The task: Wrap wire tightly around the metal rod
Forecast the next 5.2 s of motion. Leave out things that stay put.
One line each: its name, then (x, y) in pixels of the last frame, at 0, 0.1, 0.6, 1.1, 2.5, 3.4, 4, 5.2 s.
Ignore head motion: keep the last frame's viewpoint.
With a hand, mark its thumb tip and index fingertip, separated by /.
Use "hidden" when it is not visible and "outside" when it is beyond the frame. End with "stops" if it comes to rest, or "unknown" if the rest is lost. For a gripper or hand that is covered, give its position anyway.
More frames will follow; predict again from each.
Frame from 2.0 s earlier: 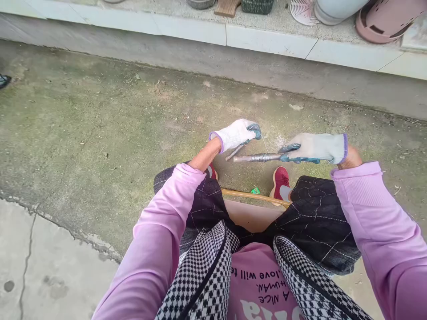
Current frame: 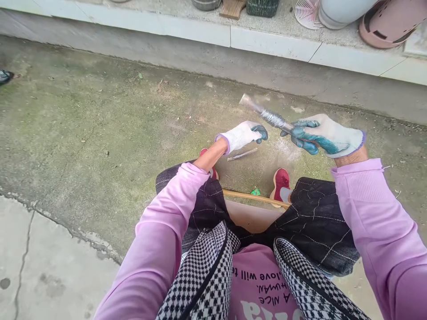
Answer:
wire-wrapped metal rod: (274, 119) (267, 140) (274, 134) (279, 103) (280, 96) (268, 152) (273, 111) (276, 133)
left hand: (261, 136)/(264, 139) (258, 134)/(259, 137) (265, 139)/(268, 140) (264, 140)/(267, 141) (279, 125)/(275, 137) (258, 135)/(256, 137) (269, 138)/(272, 140) (267, 139)/(270, 141)
right hand: (283, 135)/(281, 138) (282, 151)/(280, 150) (284, 140)/(287, 143) (285, 119)/(282, 126) (285, 118)/(291, 122) (284, 156)/(284, 157) (278, 124)/(284, 128) (284, 141)/(288, 144)

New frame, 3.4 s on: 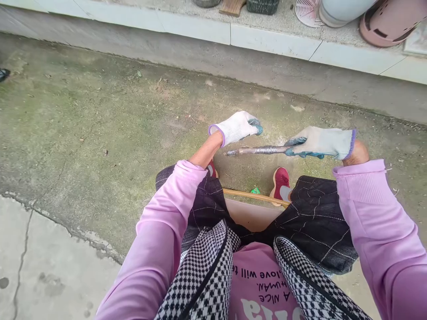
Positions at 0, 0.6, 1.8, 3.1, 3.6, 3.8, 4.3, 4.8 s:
wire-wrapped metal rod: (268, 150) (273, 109) (276, 132) (274, 137) (271, 105) (267, 111) (262, 109) (263, 108)
left hand: (258, 133)/(256, 136) (269, 137)/(272, 138) (267, 137)/(270, 140) (264, 137)/(270, 135) (272, 131)/(275, 132) (268, 130)/(271, 128) (257, 133)/(266, 128) (276, 112)/(268, 109)
right hand: (284, 155)/(283, 155) (278, 123)/(284, 127) (284, 140)/(288, 143) (287, 143)/(289, 146) (277, 121)/(284, 126) (275, 125)/(278, 135) (263, 132)/(275, 131) (274, 125)/(276, 120)

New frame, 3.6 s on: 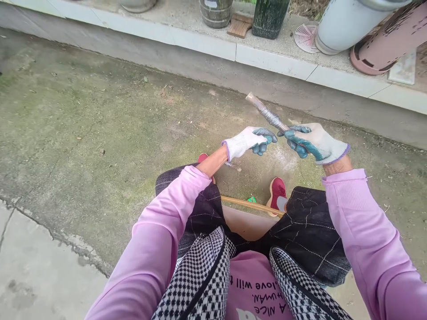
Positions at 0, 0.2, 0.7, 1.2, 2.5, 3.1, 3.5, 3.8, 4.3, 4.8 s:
wire-wrapped metal rod: (272, 118) (268, 124) (264, 122) (264, 120) (274, 122) (270, 152) (275, 122) (277, 118) (270, 152) (273, 124)
left hand: (272, 142)/(274, 143) (268, 141)/(270, 139) (257, 143)/(266, 139) (276, 125)/(269, 122) (270, 147)/(273, 146) (260, 139)/(259, 139) (271, 147)/(270, 146) (266, 147)/(267, 144) (258, 147)/(259, 147) (270, 144)/(276, 139)
right hand: (277, 133)/(283, 138) (276, 137)/(277, 146) (264, 142)/(274, 142) (274, 137)/(275, 132) (276, 135)/(282, 139) (278, 161)/(286, 162) (281, 135)/(288, 138) (280, 134)/(285, 137) (280, 159)/(286, 162) (277, 137)/(284, 140)

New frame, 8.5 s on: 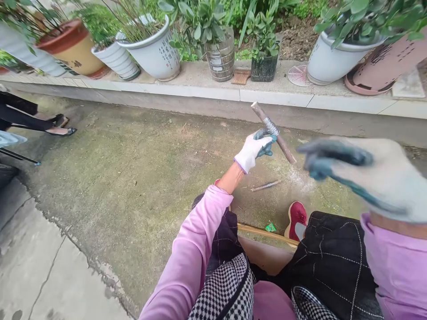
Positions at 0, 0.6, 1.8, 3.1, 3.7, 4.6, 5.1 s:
wire-wrapped metal rod: (273, 132) (281, 131) (289, 139) (283, 136) (280, 143) (280, 166) (279, 145)
left hand: (281, 137)/(275, 134) (288, 140)/(286, 139) (281, 151)/(281, 151) (274, 154)/(279, 155) (284, 160)/(289, 160) (269, 163)/(271, 161) unknown
right hand: (303, 147)/(299, 138) (288, 144)/(284, 135) (292, 146)/(292, 155) (283, 144)/(288, 147) (283, 150)/(286, 152) (286, 169)/(292, 172) (278, 154)/(287, 158)

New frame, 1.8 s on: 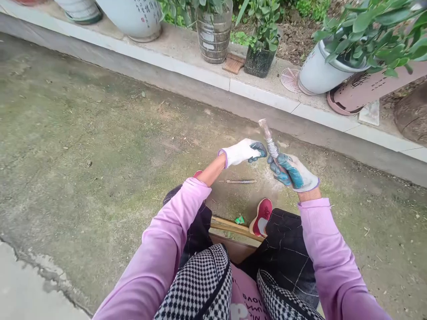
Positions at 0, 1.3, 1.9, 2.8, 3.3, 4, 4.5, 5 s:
wire-wrapped metal rod: (272, 148) (267, 142) (262, 147) (258, 169) (261, 150) (259, 152) (249, 176) (261, 154)
left hand: (262, 157)/(262, 157) (255, 159)/(259, 161) (263, 167)/(268, 168) (249, 167)/(251, 165) unknown
right hand: (274, 158)/(271, 164) (265, 151)/(269, 154) (264, 155)/(266, 157) (263, 173)/(268, 177) (259, 160)/(266, 164) (258, 162)/(264, 166) (256, 186)/(260, 186) (263, 163)/(267, 166)

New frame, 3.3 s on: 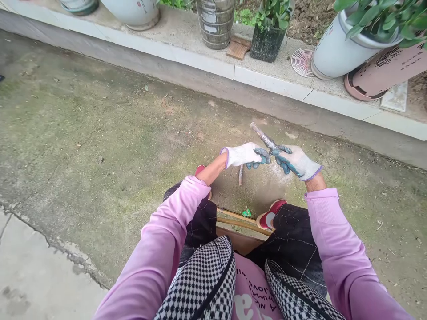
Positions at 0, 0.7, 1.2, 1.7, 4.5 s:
wire-wrapped metal rod: (269, 143) (266, 144) (256, 170) (268, 147) (271, 143)
right hand: (267, 154)/(274, 157) (265, 155)/(272, 159) (263, 180)/(267, 181) (270, 156)/(275, 159) (269, 153)/(274, 156)

